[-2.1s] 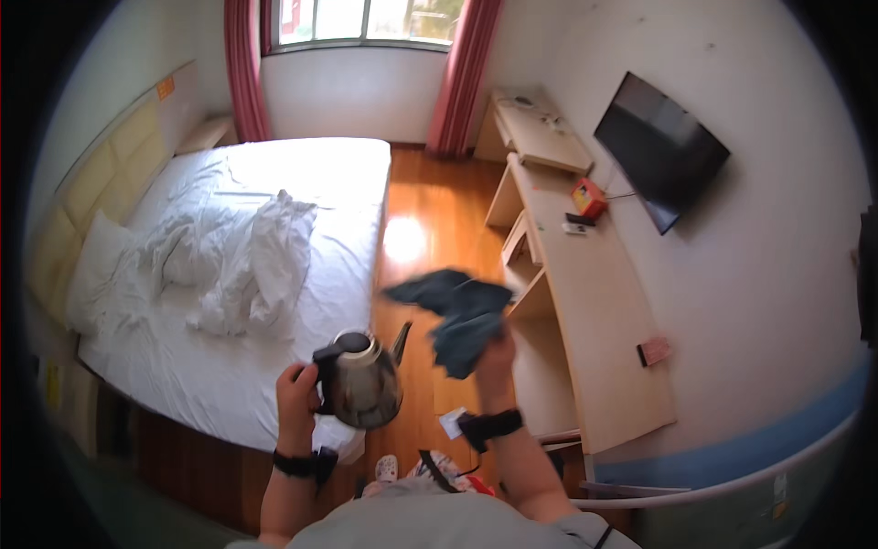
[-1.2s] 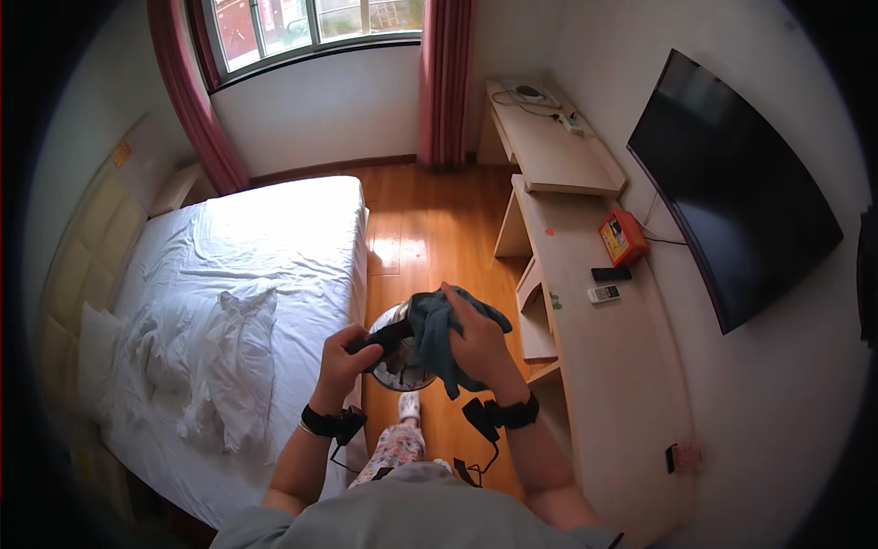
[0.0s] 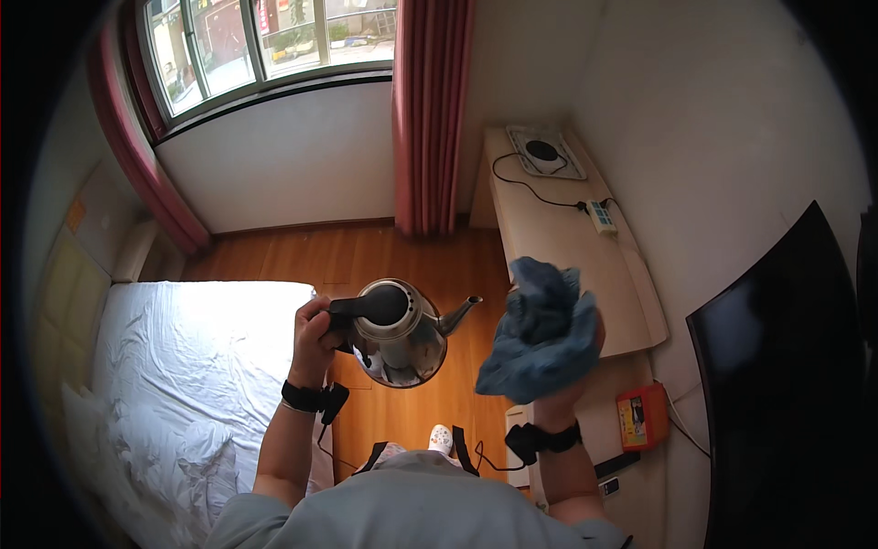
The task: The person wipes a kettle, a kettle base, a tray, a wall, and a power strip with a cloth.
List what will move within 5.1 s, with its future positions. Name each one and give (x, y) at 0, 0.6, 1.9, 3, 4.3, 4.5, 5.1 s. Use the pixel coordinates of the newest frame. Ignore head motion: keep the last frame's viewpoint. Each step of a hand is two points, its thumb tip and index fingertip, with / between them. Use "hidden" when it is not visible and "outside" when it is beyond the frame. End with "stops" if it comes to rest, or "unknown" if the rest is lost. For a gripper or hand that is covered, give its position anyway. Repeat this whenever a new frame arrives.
stainless steel electric kettle: (398, 332) (402, 236) (457, 119) (455, 138) (493, 61) (511, 73) (538, 94)
blue cleaning cloth: (539, 334) (520, 274) (588, 214) (503, 188) (577, 152) (610, 153) (627, 133)
left hand: (322, 314)/(332, 315) (361, 223)/(357, 232) (429, 114)/(426, 119) (428, 131)/(427, 135) (473, 66)/(473, 69) (498, 81)/(498, 84) (530, 103)/(534, 105)
right hand: (581, 337)/(579, 306) (550, 271)/(553, 247) (594, 220)/(604, 212) (491, 197)/(499, 183) (592, 153)/(597, 154) (621, 155)/(628, 154) (632, 117)/(646, 133)

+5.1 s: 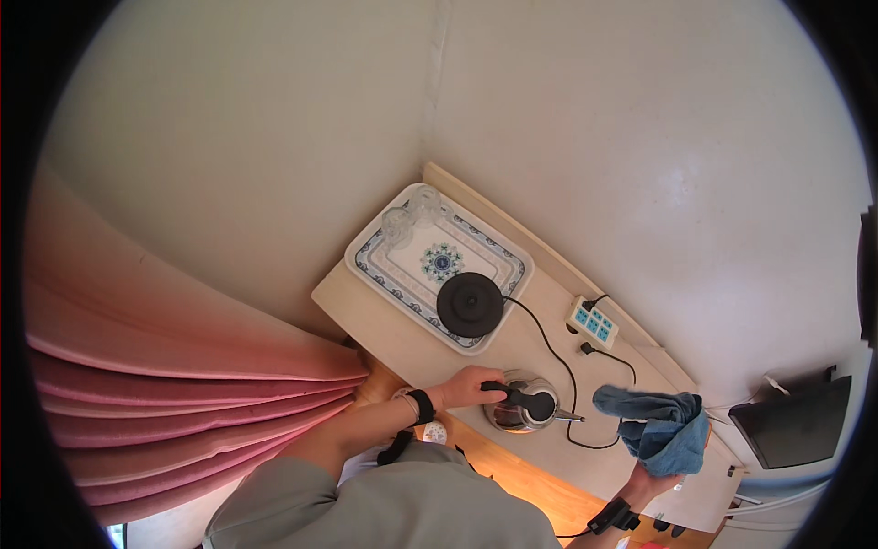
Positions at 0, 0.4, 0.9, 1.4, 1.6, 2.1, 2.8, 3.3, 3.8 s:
blue cleaning cloth: (663, 427) (670, 402) (650, 363) (484, 246) (441, 261) (480, 281) (488, 231) (478, 237) (481, 287)
round black kettle base with cord: (469, 305) (474, 304) (467, 322) (426, 380) (429, 378) (425, 374) (428, 373) (437, 368) (436, 364)
left hand: (502, 397)/(500, 388) (480, 311)/(473, 283) (484, 296)/(477, 283) (435, 351)/(435, 343) (434, 346)/(435, 337) (429, 337)/(427, 333) (431, 335)/(425, 333) stops
right hand: (689, 458)/(686, 433) (703, 430)/(697, 401) (697, 391)/(688, 362) (497, 249)/(489, 224) (426, 268)/(429, 240) (477, 308)/(461, 294) (487, 234)/(485, 217) (471, 248)/(464, 224) (479, 306)/(468, 277)

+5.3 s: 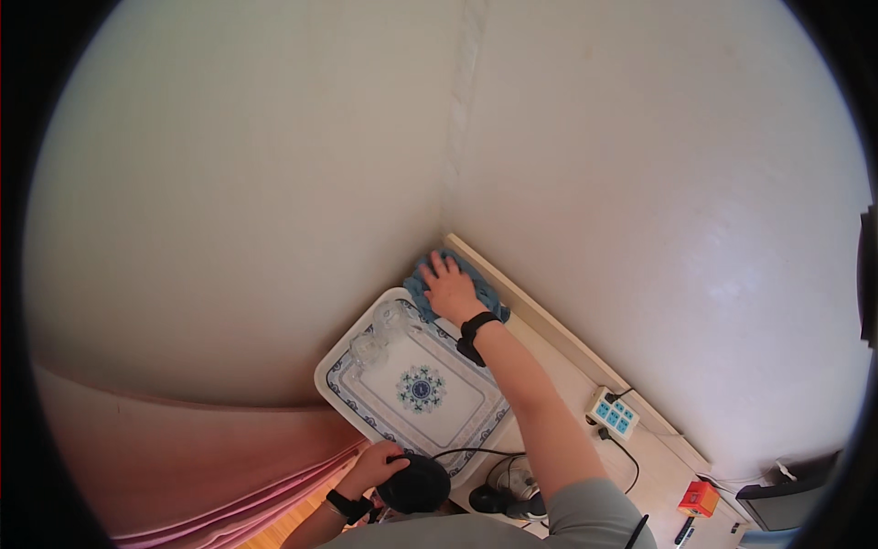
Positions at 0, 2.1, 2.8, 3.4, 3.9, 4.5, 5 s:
blue cleaning cloth: (453, 288) (559, 386) (537, 438) (522, 466) (543, 447) (556, 464) (552, 449)
round black kettle base with cord: (413, 484) (417, 449) (421, 457) (460, 451) (504, 443) (515, 456) (523, 423)
left hand: (407, 464)/(400, 458) (410, 429)/(406, 428) (417, 437)/(417, 435) (512, 435)/(523, 415) (496, 423)/(499, 416) (522, 439)/(527, 432) (499, 402)/(504, 398)
right hand: (428, 289)/(418, 267) (576, 403)/(569, 386) (568, 439)/(547, 431) (515, 468)/(511, 452) (554, 468)/(548, 455) (560, 463)/(558, 455) (529, 465)/(537, 453)

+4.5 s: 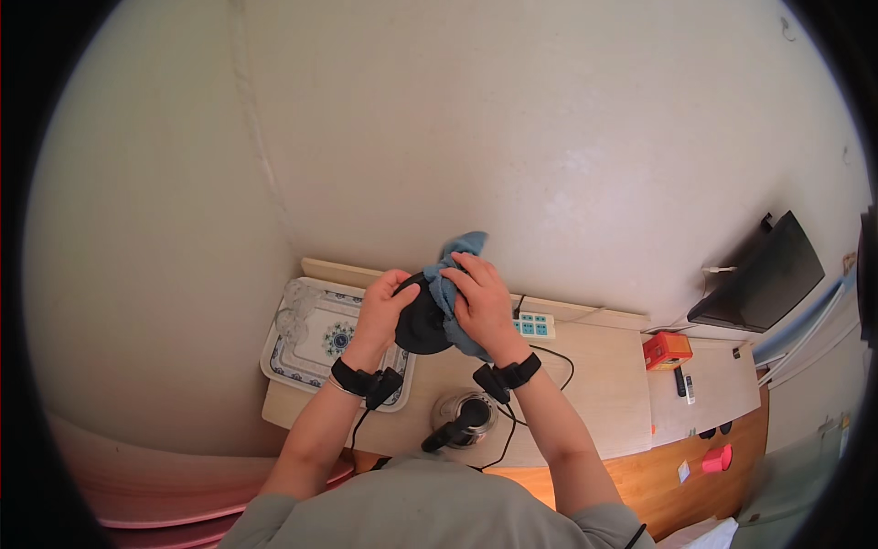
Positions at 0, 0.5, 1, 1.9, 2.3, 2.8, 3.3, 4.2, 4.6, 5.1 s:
blue cleaning cloth: (457, 288) (458, 301) (465, 333) (478, 330) (446, 269) (461, 300) (427, 279) (465, 321) (482, 317) (462, 317)
round black kettle base with cord: (424, 314) (420, 294) (422, 313) (415, 286) (423, 300) (434, 318) (440, 322) (427, 309) (426, 307) (428, 320)
left hand: (416, 286)/(418, 281) (387, 277)/(392, 276) (402, 283)/(406, 280) (413, 313)/(406, 291) (436, 322)/(435, 297) (427, 340)/(434, 314) (431, 338)/(436, 314) (417, 330)/(418, 305) (415, 328)/(414, 306) (419, 337)/(420, 314)
right hand: (463, 291)/(448, 270) (452, 337)/(444, 308) (470, 307)/(467, 279) (492, 303)/(491, 289) (424, 305)/(409, 287) (458, 274)/(453, 266) (443, 296)/(432, 285) (448, 310)/(445, 301) (473, 293)/(472, 281) (440, 284)/(436, 275)

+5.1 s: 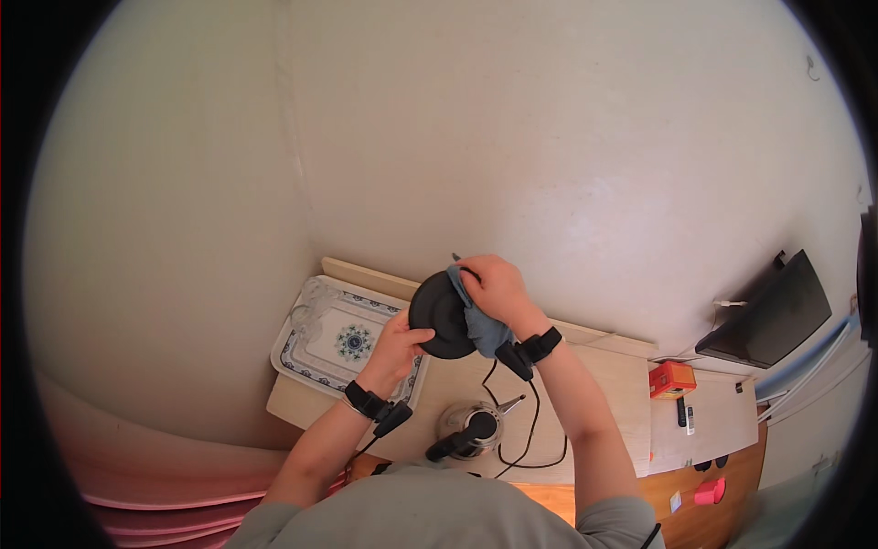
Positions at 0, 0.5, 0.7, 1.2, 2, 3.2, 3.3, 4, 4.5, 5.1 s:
blue cleaning cloth: (480, 316) (492, 336) (496, 342) (553, 370) (646, 379) (534, 318) (540, 320) (642, 359) (555, 357) (466, 335)
round black kettle base with cord: (446, 316) (435, 291) (421, 286) (355, 299) (342, 343) (359, 359) stops
left hand: (433, 333)/(436, 309) (412, 309)/(413, 286) (397, 305)/(397, 281) (329, 318)/(327, 296) (325, 353)/(322, 340) (473, 288)/(466, 295) (464, 288)/(457, 296) (351, 270)/(355, 281) (331, 303)/(334, 301) (320, 375)/(298, 358)
right hand: (462, 279)/(457, 269) (483, 306)/(469, 293) (487, 320)/(470, 309) (546, 351)/(543, 342) (661, 345)/(660, 328) (533, 273)/(532, 268) (538, 273)/(537, 269) (632, 331)/(629, 322) (566, 322)/(552, 292) (457, 311)/(439, 297)

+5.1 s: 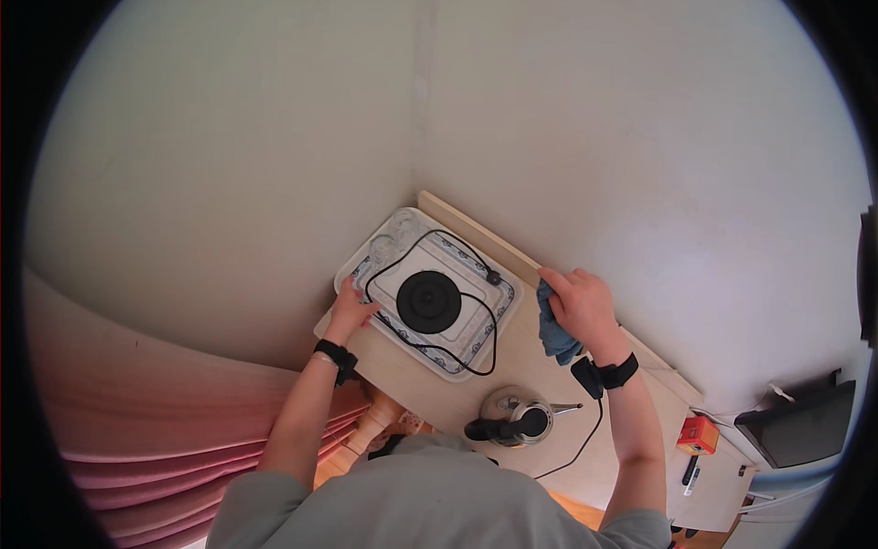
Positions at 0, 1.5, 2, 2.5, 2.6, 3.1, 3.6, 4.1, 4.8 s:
stainless steel electric kettle: (516, 417) (516, 417) (516, 417) (527, 415) (535, 410) (601, 378) (567, 415) (583, 426) (552, 435)
blue cleaning cloth: (557, 323) (454, 311) (617, 392) (564, 448) (574, 437) (575, 408) (614, 439) (619, 425) (615, 399)
left hand: (377, 306)/(358, 281) (410, 340)/(402, 300) (452, 373)/(448, 347) (498, 424)/(491, 422) (509, 410)/(502, 413) (550, 350)/(549, 374) (507, 354)/(500, 384) (524, 417)/(509, 414) (498, 355)/(503, 377)
right hand: (557, 293)/(545, 272) (456, 328)/(443, 301) (626, 382)/(643, 378) (559, 449)/(581, 430) (573, 441)/(596, 420) (540, 436)/(556, 422) (622, 425)/(638, 404) (618, 410)/(635, 396) (621, 423)/(628, 383)

